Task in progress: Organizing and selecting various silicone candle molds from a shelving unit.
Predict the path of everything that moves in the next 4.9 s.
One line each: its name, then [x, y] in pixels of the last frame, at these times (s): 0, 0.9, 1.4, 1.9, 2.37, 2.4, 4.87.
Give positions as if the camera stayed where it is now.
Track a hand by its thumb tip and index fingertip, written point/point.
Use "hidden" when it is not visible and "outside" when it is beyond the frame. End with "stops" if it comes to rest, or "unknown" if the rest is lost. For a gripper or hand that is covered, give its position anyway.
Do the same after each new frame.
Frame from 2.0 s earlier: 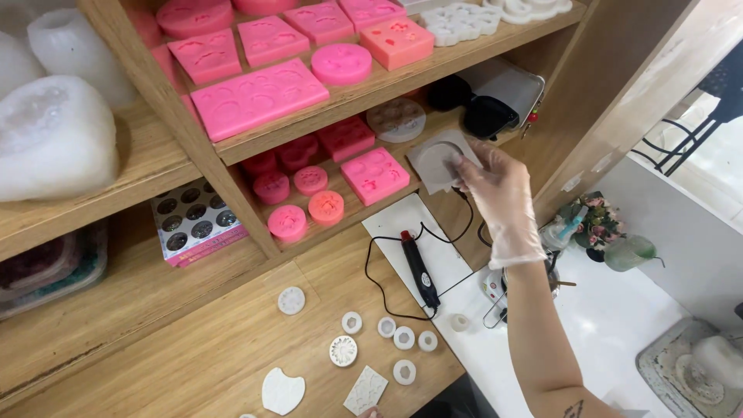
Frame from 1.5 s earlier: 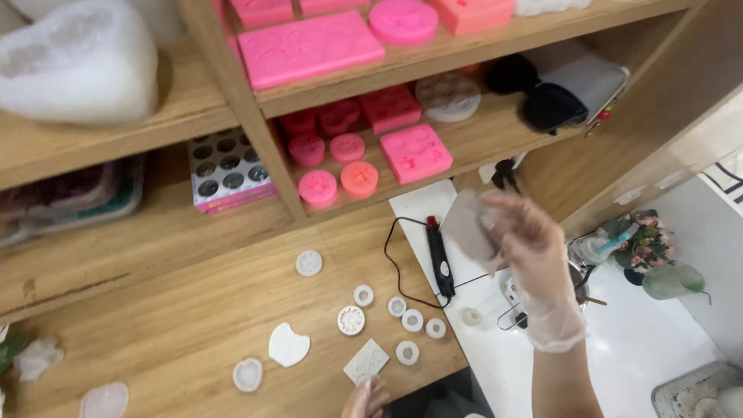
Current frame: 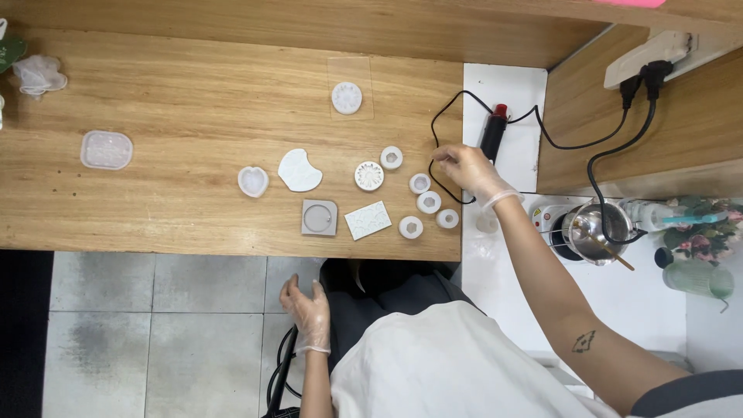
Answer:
round translucent patterned mold: [346, 98] [348, 94] [378, 151] [452, 206] [397, 229] [397, 228] [311, 179]
small translucent heart mold: [253, 181] [253, 181] [253, 181] [259, 202] [346, 161] [368, 159] hidden
left hand: [318, 283]/[297, 274] [333, 300]/[333, 291] [342, 258]/[344, 250] [285, 208]/[250, 178] [362, 174]/[324, 145] [388, 174]/[342, 138] unknown
right hand: [443, 167]/[435, 159] [345, 109]/[360, 75] [377, 166]/[384, 137] [432, 230]/[446, 192] [392, 242]/[387, 216] [391, 242]/[388, 216] [318, 200]/[329, 152]

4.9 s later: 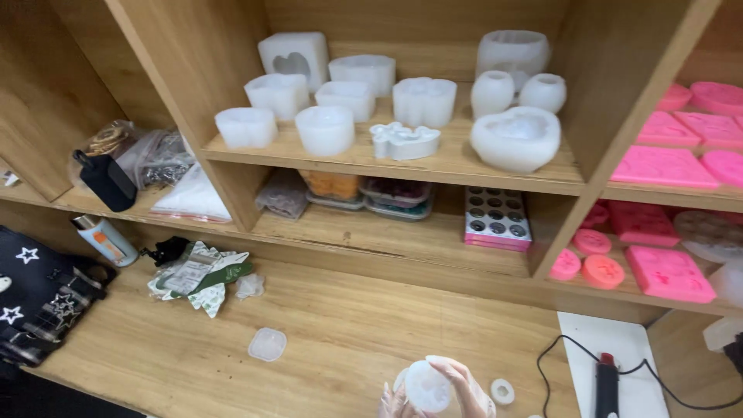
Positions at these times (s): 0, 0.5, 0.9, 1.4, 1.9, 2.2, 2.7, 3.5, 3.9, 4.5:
round translucent patterned mold: [427, 385] [341, 392] [339, 407] [353, 417] [310, 398] hidden hidden hidden hidden hidden
white cube mold with heart-shaped cavity: [294, 58] [294, 58] [294, 58] [294, 58] [294, 58] [294, 58] [294, 58] [276, 67] [216, 49] [216, 49]
right hand: [420, 404]/[433, 364] [359, 388]/[368, 364] outside/[366, 391] outside/[373, 408] [332, 361]/[334, 332] [275, 215]/[268, 186] [258, 62]/[264, 15] [305, 52]/[307, 44] [254, 28]/[254, 5] [247, 114]/[273, 75]

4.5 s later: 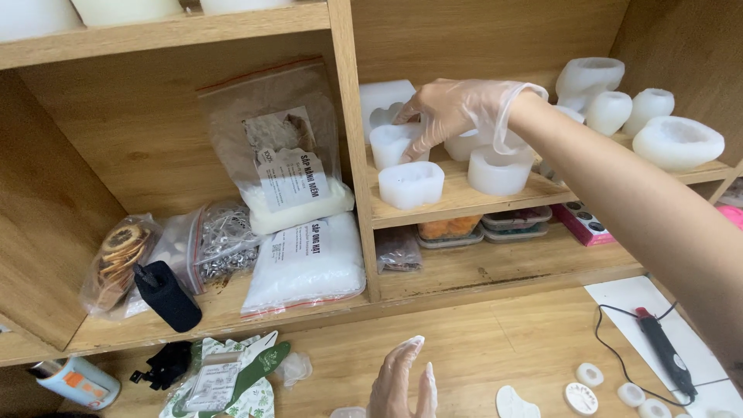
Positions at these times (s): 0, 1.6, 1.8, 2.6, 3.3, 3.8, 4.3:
white double-lobed mold: [396, 144] [387, 140] [387, 140] [387, 140] [387, 140] [387, 146] [418, 107]
left hand: [428, 375]/[419, 346] [415, 387]/[408, 364] unknown
right hand: [414, 161]/[403, 118] [504, 94]/[496, 73] [474, 113]/[466, 94] [464, 119]/[472, 106] [471, 108]/[469, 87] [416, 137]/[407, 124] [446, 121]/[439, 99]

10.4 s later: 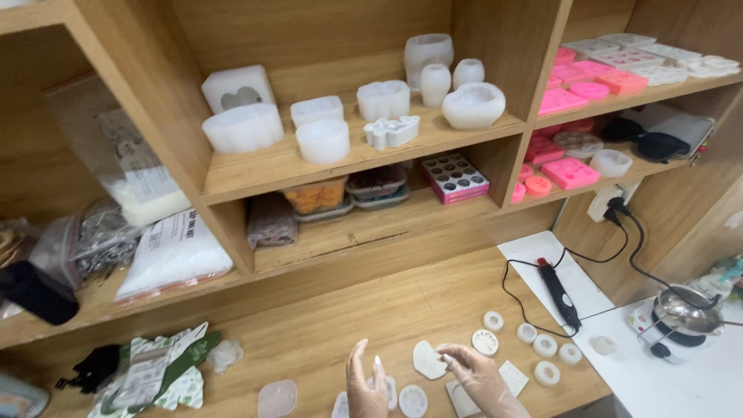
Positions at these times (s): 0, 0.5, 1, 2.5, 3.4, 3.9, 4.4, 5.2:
white cube mold with heart-shaped cavity: [238, 89] [238, 89] [238, 89] [238, 89] [261, 99] [249, 108] stops
long white scalloped oval mold: [243, 128] hidden hidden [296, 152] [282, 161] [276, 159] stops
tall white rounded mold: [428, 56] [428, 56] [428, 56] [428, 56] [428, 56] [428, 56] [428, 56] [298, 42]
left hand: [376, 366]/[364, 345] outside outside [275, 192]/[221, 162] [276, 172]/[270, 140] [274, 169]/[269, 140] [281, 171]/[272, 144] [284, 169]/[272, 142]
right hand: [447, 364]/[439, 355] outside outside [293, 151]/[303, 127] [271, 104]/[274, 72] [262, 113]/[260, 79] [263, 67]/[270, 47] [307, 23]/[302, 16]

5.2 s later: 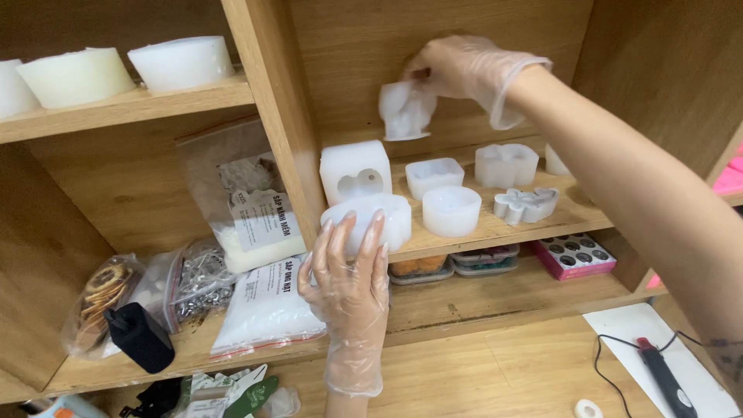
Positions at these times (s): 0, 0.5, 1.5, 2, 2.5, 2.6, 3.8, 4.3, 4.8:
white cube mold with heart-shaped cavity: [355, 172] [355, 172] [358, 159] [359, 154] [354, 144] [360, 143] [334, 143] stops
tall white rounded mold: [406, 110] [345, 132] [363, 117] [455, 90] [461, 91] [453, 90] [342, 175] stops
left hand: [386, 243]/[380, 218] [383, 247]/[379, 218] [373, 177]/[374, 145] [344, 135]/[341, 125] [325, 111]/[320, 111] [333, 118]/[325, 115] [354, 413]/[345, 367] [392, 405]/[387, 369] [408, 374]/[399, 337]
right hand: [418, 93]/[410, 84] [354, 128]/[340, 121] [379, 109]/[396, 104] [473, 63]/[473, 60] [474, 65]/[477, 62] [463, 68]/[467, 66] [439, 115]/[434, 118] [525, 279]/[512, 248] [444, 187]/[428, 158]

